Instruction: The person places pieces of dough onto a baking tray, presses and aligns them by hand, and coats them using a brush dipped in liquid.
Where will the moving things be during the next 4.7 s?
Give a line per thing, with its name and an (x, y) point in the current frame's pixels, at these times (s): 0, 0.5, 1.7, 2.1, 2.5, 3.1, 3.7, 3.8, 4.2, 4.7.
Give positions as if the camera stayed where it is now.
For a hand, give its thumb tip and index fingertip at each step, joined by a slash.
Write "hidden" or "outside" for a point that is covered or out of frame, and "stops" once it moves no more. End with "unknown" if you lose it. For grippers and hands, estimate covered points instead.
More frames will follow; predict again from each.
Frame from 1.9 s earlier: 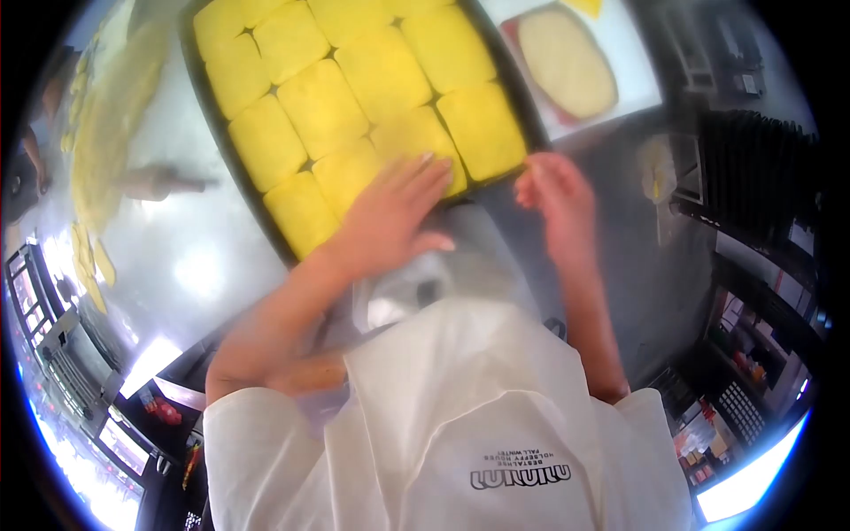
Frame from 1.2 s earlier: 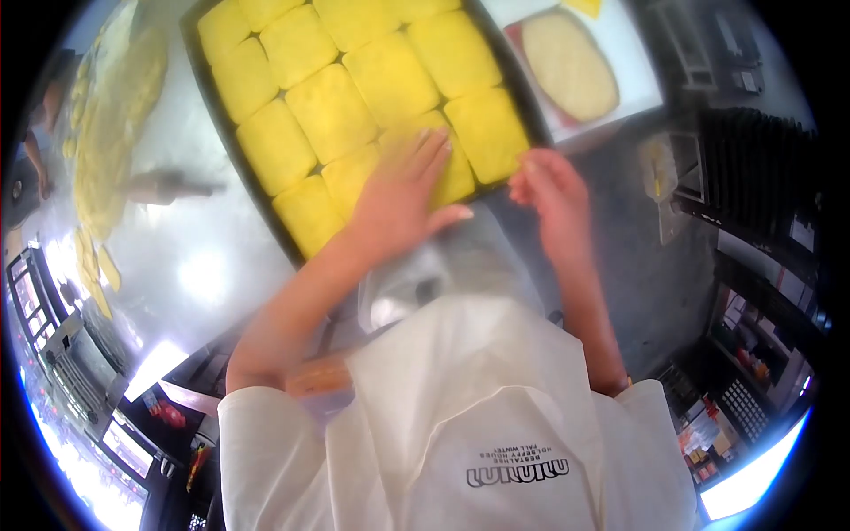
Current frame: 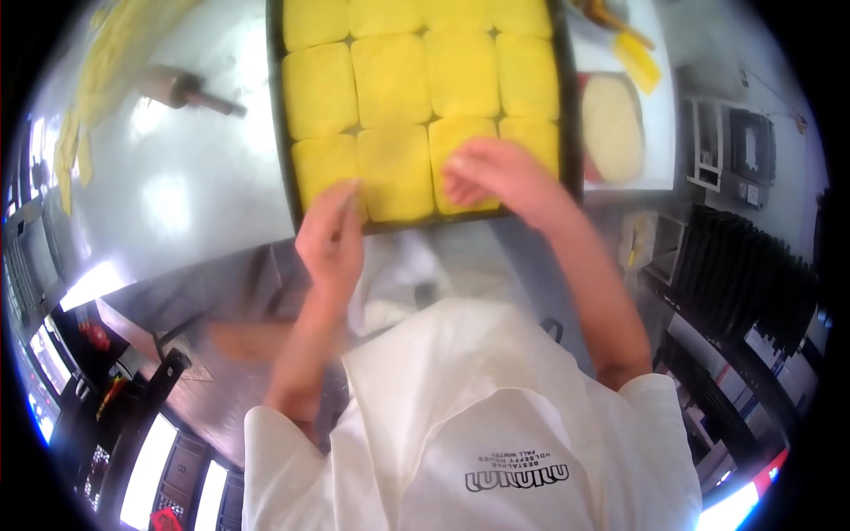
left hand: (350, 202)/(354, 186) (320, 225)/(318, 207) (262, 201)/(267, 179) (264, 199)/(270, 179) (267, 200)/(270, 183) (270, 198)/(271, 181) (271, 197)/(271, 181) (271, 196)/(271, 180) (272, 196)/(273, 181) (305, 209)/(291, 175)
right hand: (455, 161)/(451, 178) (443, 146)/(435, 156) (304, 185)/(307, 195) (305, 198)/(310, 202) (315, 219)/(327, 207) (311, 221)/(326, 206) (315, 221)/(328, 199) (315, 220)/(327, 198) (309, 198)/(314, 205) (359, 170)/(346, 143)

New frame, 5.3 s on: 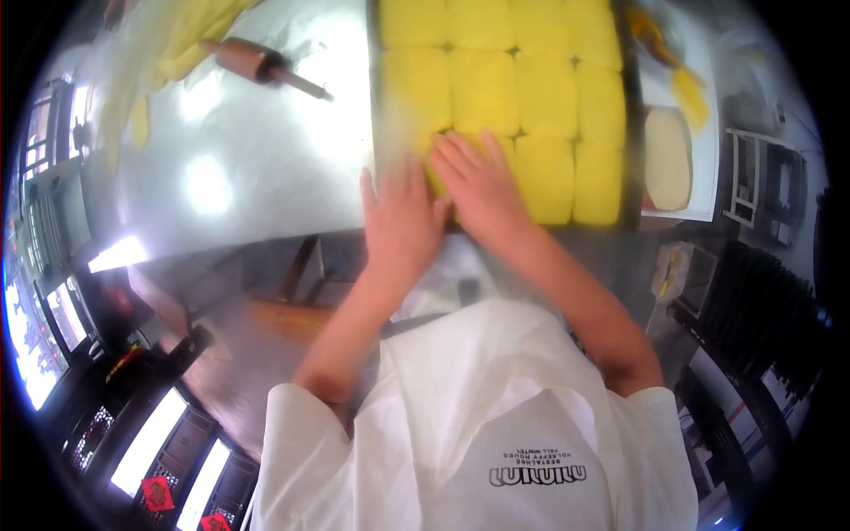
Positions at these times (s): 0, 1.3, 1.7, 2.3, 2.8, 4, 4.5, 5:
left hand: (442, 200)/(414, 156) (476, 109)/(438, 62) (483, 95)/(444, 55) (478, 7)/outside (475, 5)/outside outside outside outside
right hand: (453, 188)/(439, 153) (569, 210)/(570, 187) (589, 192)/(586, 175) (601, 178)/(594, 164) (556, 182)/(551, 166) (548, 176)/(544, 159) (563, 169)/(560, 152) (613, 170)/(607, 156)

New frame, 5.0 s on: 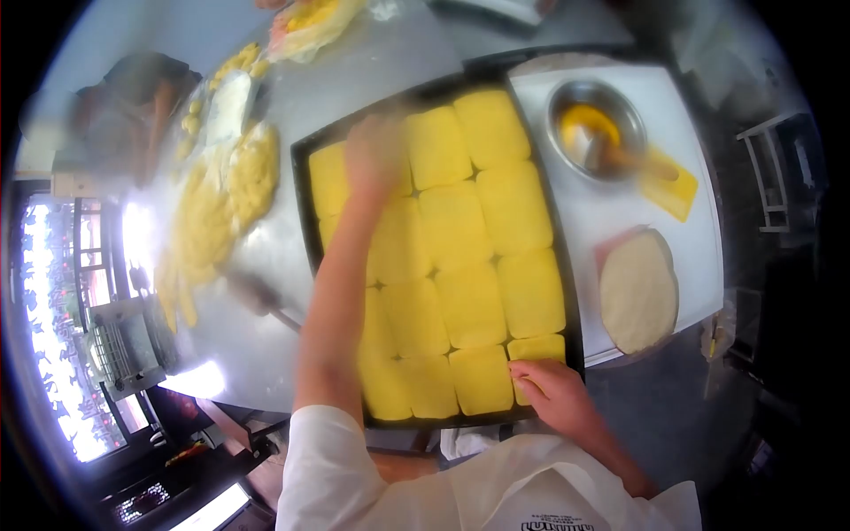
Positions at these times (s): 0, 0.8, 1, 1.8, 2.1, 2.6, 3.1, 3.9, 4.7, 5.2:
wooden-handled pastry brush: (627, 159) (627, 159) (627, 159) (627, 159) (627, 159) (627, 159) (628, 145) (622, 122) (639, 147) (483, 269)
left hand: (390, 135)/(392, 121) (503, 239)/(487, 200) (571, 340)/(574, 306) (429, 413)/(409, 399) (431, 413)/(412, 398) (371, 407)/(341, 412) (370, 404)/(346, 409) (368, 406)/(347, 407) (368, 408)/(351, 407) (356, 426)/(342, 415)
right hand: (520, 383)/(516, 368) (573, 397)/(566, 387) (577, 396)/(571, 385) (571, 390)/(568, 380) (570, 376)/(567, 366) (676, 194)/(676, 183) (636, 126)/(633, 123) (653, 113)/(646, 114) (660, 131)/(656, 130) (512, 251)/(495, 251)

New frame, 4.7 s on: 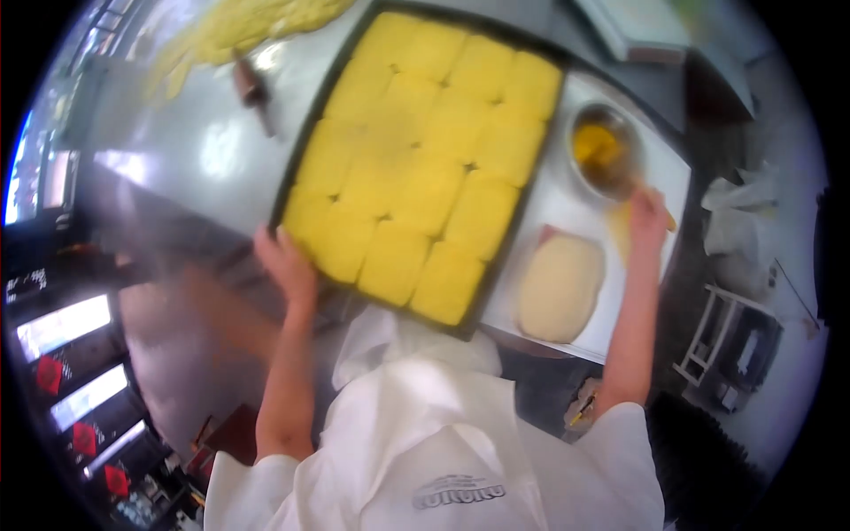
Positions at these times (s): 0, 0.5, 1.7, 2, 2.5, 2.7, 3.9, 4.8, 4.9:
wooden-handled pastry brush: (630, 192) (460, 163) (280, 271) (322, 134) (284, 258) (298, 222) (339, 101) (365, 46) (349, 76)
left hand: (281, 231)/(265, 224) (260, 241)/(253, 227) (220, 186)/(206, 176) stops
right hand: (655, 192)/(652, 190) (499, 152)/(484, 148) (248, 264)/(246, 255) (301, 117)/(318, 116) (262, 265)/(259, 262) (274, 202)/(281, 205) (312, 93)/(313, 89) (348, 44)/(344, 39) (338, 97)/(328, 90)

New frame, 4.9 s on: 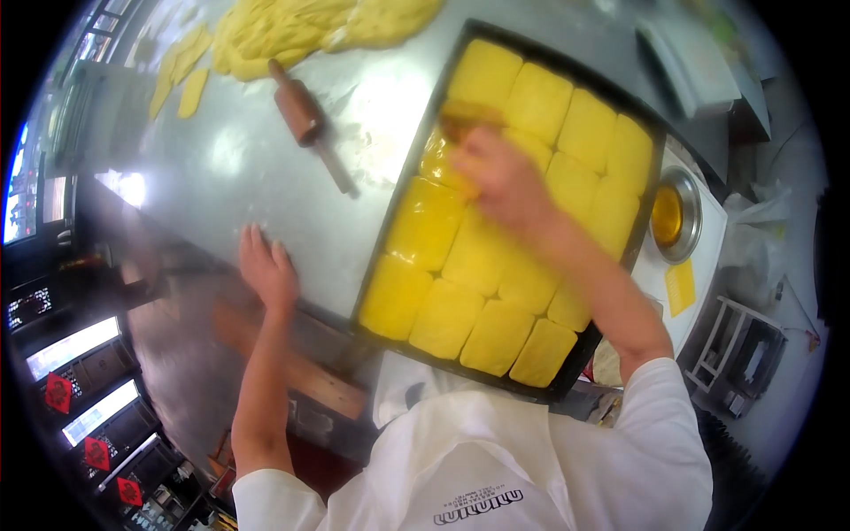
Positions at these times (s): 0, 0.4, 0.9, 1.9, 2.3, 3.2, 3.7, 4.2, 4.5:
wooden-handled pastry brush: (469, 137) (483, 147) (495, 75) (619, 134) (695, 231) (686, 239) (540, 230) (434, 387) (480, 321)
left hand: (276, 245)/(254, 227) (275, 245)/(252, 227) (275, 245)/(253, 227) (275, 247)/(253, 228) (274, 244)/(254, 226) (280, 250)/(277, 252) (279, 250)/(267, 248) (282, 244)/(255, 234) (284, 245)/(257, 234)
right hand: (472, 174)/(462, 166) (491, 124)/(487, 124) (492, 107)/(486, 96) (647, 155)/(644, 145) (712, 241)/(710, 240) (707, 253)/(699, 239) (535, 235)/(535, 224) (437, 391)/(437, 381) (494, 311)/(496, 300)

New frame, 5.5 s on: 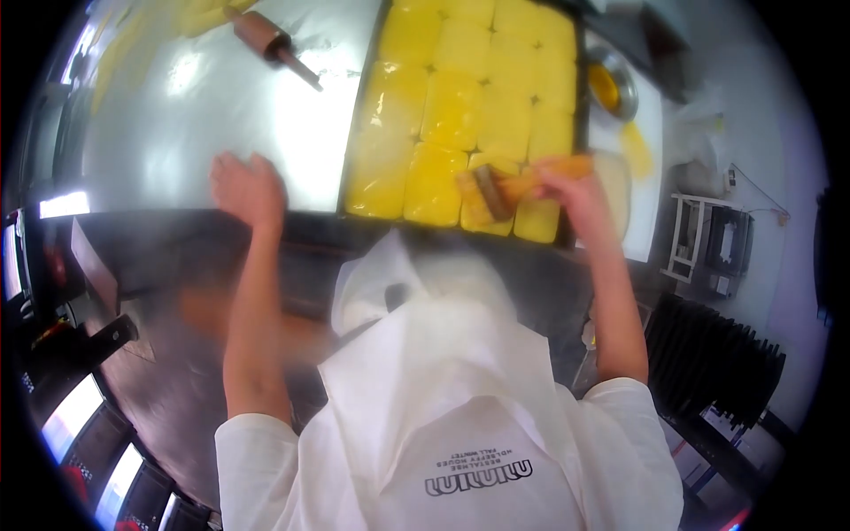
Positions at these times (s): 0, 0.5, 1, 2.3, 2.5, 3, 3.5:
wooden-handled pastry brush: (521, 185) (505, 226) (533, 160) (558, 228) (574, 238) (586, 167) (580, 234)
right hand: (547, 169)/(540, 164) (509, 245)/(506, 233) (540, 148)/(537, 146) (560, 252)/(558, 238) (581, 245)/(579, 236) (591, 172)/(588, 165) (588, 238)/(586, 231)

